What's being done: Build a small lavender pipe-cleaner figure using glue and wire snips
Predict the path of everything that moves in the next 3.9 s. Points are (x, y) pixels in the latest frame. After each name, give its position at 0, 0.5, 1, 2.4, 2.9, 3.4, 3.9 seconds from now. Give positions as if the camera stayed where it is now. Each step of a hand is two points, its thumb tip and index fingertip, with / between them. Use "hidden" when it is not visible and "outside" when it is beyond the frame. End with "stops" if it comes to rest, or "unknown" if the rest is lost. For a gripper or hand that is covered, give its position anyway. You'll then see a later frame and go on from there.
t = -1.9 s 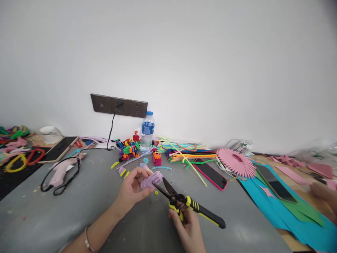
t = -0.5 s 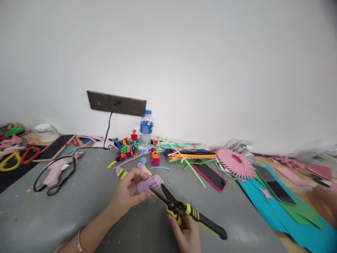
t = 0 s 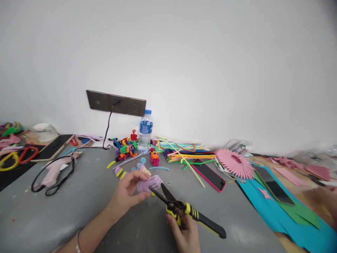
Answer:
lavender pipe-cleaner bundle: (149, 183) (147, 181) (142, 181) (145, 178) (144, 176) (113, 157) (131, 162)
black and yellow wire snips: (176, 206) (173, 200) (168, 199) (201, 192) (193, 193) (192, 192) (196, 192)
left hand: (148, 193)/(145, 181) (146, 188)/(145, 175) (145, 188)/(144, 175) (147, 183)/(145, 174) (146, 180)/(144, 172) (116, 159)/(112, 155) (134, 164)/(130, 159)
right hand: (168, 214)/(167, 209) (167, 211)/(167, 214) (162, 213)/(161, 206) (199, 203)/(192, 202) (188, 203)/(188, 206) (189, 200)/(188, 203) (196, 203)/(189, 196)

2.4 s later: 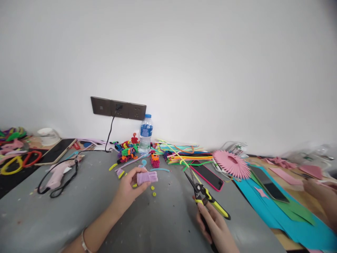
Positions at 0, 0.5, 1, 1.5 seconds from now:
lavender pipe-cleaner bundle: (147, 178) (146, 177) (117, 158) (133, 163)
black and yellow wire snips: (200, 190) (193, 192) (192, 191) (195, 191)
left hand: (149, 182)/(146, 174) (148, 179)/(145, 173) (119, 160)/(115, 157) (136, 165)/(132, 160)
right hand: (198, 201)/(192, 201) (188, 202)/(188, 206) (189, 198)/(188, 203) (195, 201)/(189, 196)

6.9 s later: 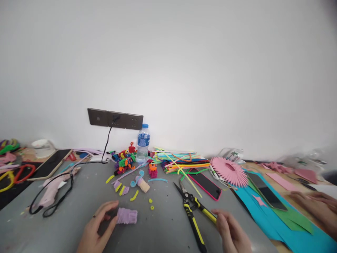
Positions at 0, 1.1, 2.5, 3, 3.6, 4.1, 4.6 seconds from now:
lavender pipe-cleaner bundle: (127, 216) (127, 216) (143, 170) (149, 178) (149, 177) (150, 177) (149, 173)
single lavender pipe cleaner: hidden (185, 113) (165, 154) (165, 154) (167, 149) (172, 146) (168, 149)
left hand: (116, 216)/(117, 207) (122, 223)/(125, 205) (143, 167)/(145, 167) (151, 173)/(152, 175) (151, 179)/(150, 174) (151, 181)/(151, 175) (149, 175)/(149, 168)

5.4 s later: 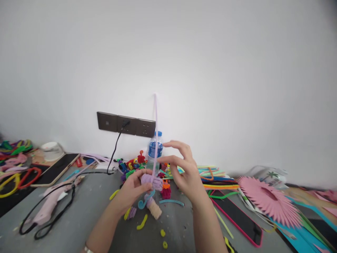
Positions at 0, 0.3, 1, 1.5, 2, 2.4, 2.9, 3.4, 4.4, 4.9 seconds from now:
lavender pipe-cleaner bundle: (152, 182) (152, 186) (146, 175) (141, 167) (145, 171) (150, 177) (147, 173) (138, 169) (146, 171) (141, 170)
single lavender pipe cleaner: (156, 141) (167, 142) (158, 173) (151, 172) (154, 176) (159, 173) (157, 168) (146, 173) (154, 166) (149, 174)
left hand: (154, 183)/(153, 175) (154, 189)/(153, 178) (146, 177)/(147, 167) (143, 169)/(140, 162) (149, 174)/(144, 167) (156, 181)/(151, 173) (148, 173)/(145, 167) (141, 169)/(135, 166) (147, 172)/(142, 168) (145, 170)/(137, 168)
right hand: (173, 161)/(158, 163) (164, 170)/(154, 174) (155, 172)/(155, 175) (149, 175)/(150, 182) (157, 178)/(158, 190) (162, 170)/(162, 176) (156, 169)/(157, 173) (148, 176)/(148, 188) (154, 166)/(156, 169) (153, 176)/(151, 185)

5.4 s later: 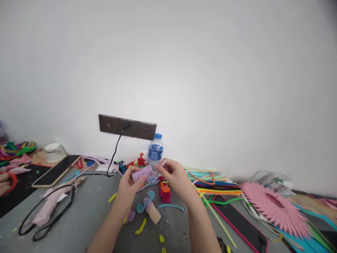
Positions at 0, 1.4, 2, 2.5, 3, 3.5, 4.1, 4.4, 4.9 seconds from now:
lavender pipe-cleaner bundle: (143, 174) (148, 176) (145, 175) (149, 178) (152, 179) (155, 182) (155, 181) (154, 180) (152, 182)
single lavender pipe cleaner: (160, 166) (157, 174) (158, 171) (163, 172) (167, 174) (169, 174) (170, 174) (168, 172) (167, 174)
left hand: (146, 174)/(139, 173) (149, 181)/(147, 169) (144, 179)/(143, 174) (150, 183)/(149, 173) (152, 185)/(150, 179) (140, 171)/(139, 175) (143, 171)/(140, 172) (151, 182)/(152, 172) (158, 194)/(149, 180)
right hand: (155, 167)/(161, 174) (154, 181)/(149, 171) (151, 176)/(150, 170) (156, 178)/(153, 170) (157, 176)/(154, 171) (160, 178)/(156, 173) (160, 177)/(156, 172) (158, 173)/(156, 171) (155, 174)/(153, 173)

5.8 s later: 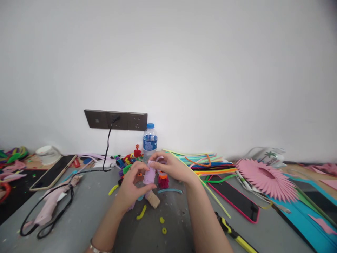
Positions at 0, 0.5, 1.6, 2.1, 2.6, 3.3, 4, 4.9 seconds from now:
lavender pipe-cleaner bundle: (150, 174) (151, 170) (136, 163) (136, 163) (146, 170) (151, 175) (149, 172) (144, 164)
single lavender pipe cleaner: (161, 160) (161, 157) (163, 161) (163, 160) (164, 158) (151, 161) (148, 157) (149, 160)
left hand: (154, 184)/(148, 172) (152, 179)/(147, 169) (139, 165)/(135, 158) (140, 166)/(135, 160) (149, 174)/(146, 167) (153, 179)/(151, 162) (153, 175)/(150, 165) (145, 167)/(142, 156)
right hand: (149, 164)/(150, 165) (150, 159)/(152, 161) (161, 152)/(156, 154) (163, 151)/(158, 150) (165, 152)/(160, 152) (152, 161)/(149, 158) (152, 162)/(155, 163) (149, 164)/(154, 162)

